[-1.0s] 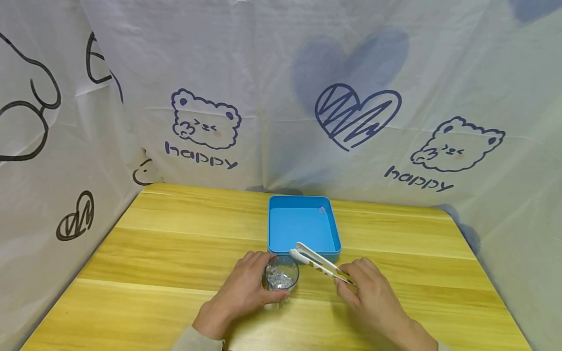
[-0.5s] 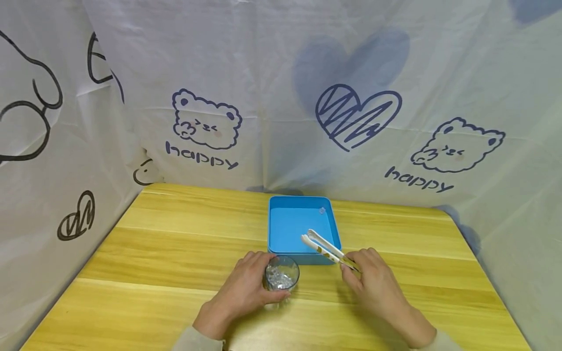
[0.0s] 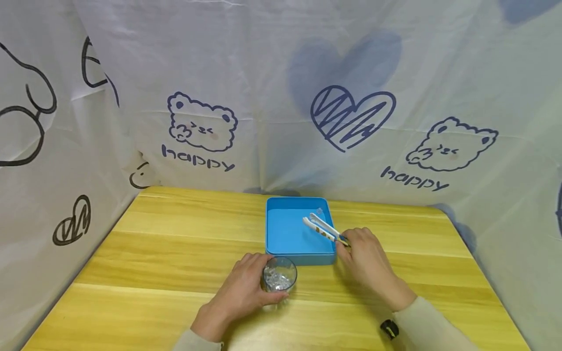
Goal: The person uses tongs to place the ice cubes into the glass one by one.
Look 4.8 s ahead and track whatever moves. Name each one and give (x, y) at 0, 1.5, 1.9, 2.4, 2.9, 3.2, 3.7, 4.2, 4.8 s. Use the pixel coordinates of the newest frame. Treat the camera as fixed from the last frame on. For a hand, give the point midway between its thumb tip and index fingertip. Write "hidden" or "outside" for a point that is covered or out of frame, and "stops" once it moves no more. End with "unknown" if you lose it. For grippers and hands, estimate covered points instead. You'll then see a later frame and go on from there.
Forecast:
white and gold tongs: (330, 232) (324, 219) (325, 218) (323, 220) (324, 222) (324, 222) (326, 224) (329, 223) (334, 229)
right hand: (336, 238) (326, 224) (327, 223) (325, 225) (326, 225) (326, 225) (328, 228) (333, 232) (338, 238)

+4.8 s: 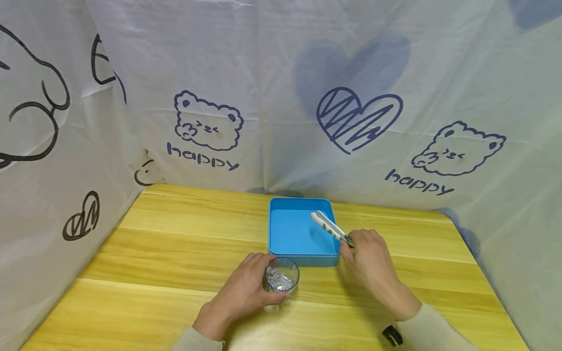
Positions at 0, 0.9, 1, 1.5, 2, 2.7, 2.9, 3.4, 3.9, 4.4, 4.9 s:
white and gold tongs: (337, 231) (323, 272) (322, 276) (322, 278) (336, 268) (417, 266) (417, 267) (410, 273) stops
small clear ice cube: (317, 215) (292, 256) (289, 260) hidden hidden hidden hidden hidden hidden hidden hidden
right hand: (342, 240) (331, 277) (329, 279) (329, 282) (342, 276) (416, 273) (416, 274) (407, 282) (402, 282) (402, 283) (403, 278)

